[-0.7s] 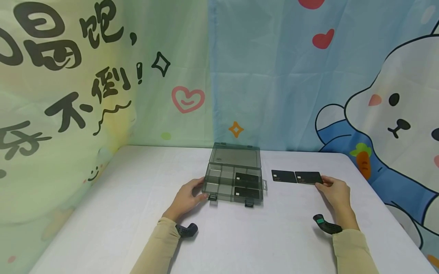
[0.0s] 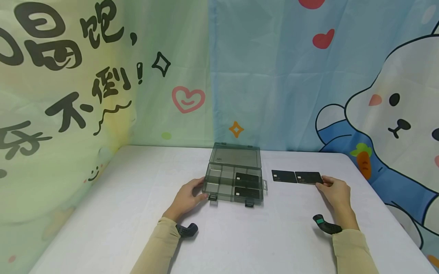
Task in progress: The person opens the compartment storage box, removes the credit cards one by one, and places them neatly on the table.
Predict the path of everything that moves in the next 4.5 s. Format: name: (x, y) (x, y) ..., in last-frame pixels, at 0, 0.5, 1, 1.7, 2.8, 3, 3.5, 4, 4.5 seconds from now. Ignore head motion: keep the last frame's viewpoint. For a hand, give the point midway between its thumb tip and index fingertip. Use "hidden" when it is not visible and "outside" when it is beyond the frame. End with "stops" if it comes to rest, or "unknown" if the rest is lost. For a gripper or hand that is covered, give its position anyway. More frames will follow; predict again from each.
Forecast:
right hand: (322, 179) (323, 179) (322, 175) (311, 165) (280, 166) (274, 167) (263, 172) (256, 173) (254, 176)

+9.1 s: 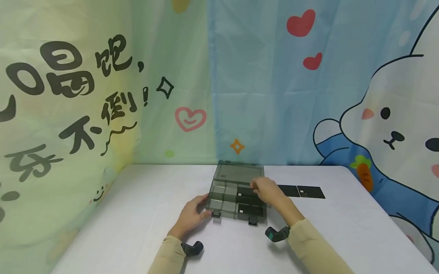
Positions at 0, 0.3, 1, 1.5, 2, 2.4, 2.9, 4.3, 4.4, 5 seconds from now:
black credit card: (249, 194) (250, 192) (248, 191) (256, 189) (262, 190) (270, 187) (286, 193) (318, 204) stops
right hand: (257, 188) (257, 190) (258, 188) (266, 182) (273, 184) (283, 182) (299, 185) (332, 197) (332, 197) (331, 201)

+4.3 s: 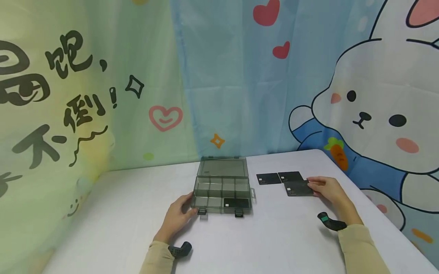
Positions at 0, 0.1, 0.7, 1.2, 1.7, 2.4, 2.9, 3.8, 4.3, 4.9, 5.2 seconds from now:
right hand: (310, 180) (310, 181) (309, 184) (308, 185) stops

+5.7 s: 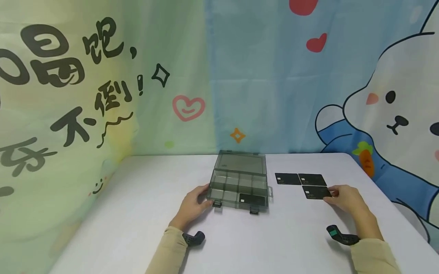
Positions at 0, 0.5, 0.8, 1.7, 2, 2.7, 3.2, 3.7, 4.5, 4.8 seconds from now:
right hand: (330, 193) (330, 194) (330, 194) (326, 186) (321, 185) (292, 182) (263, 188) (259, 197) (260, 199) (262, 200)

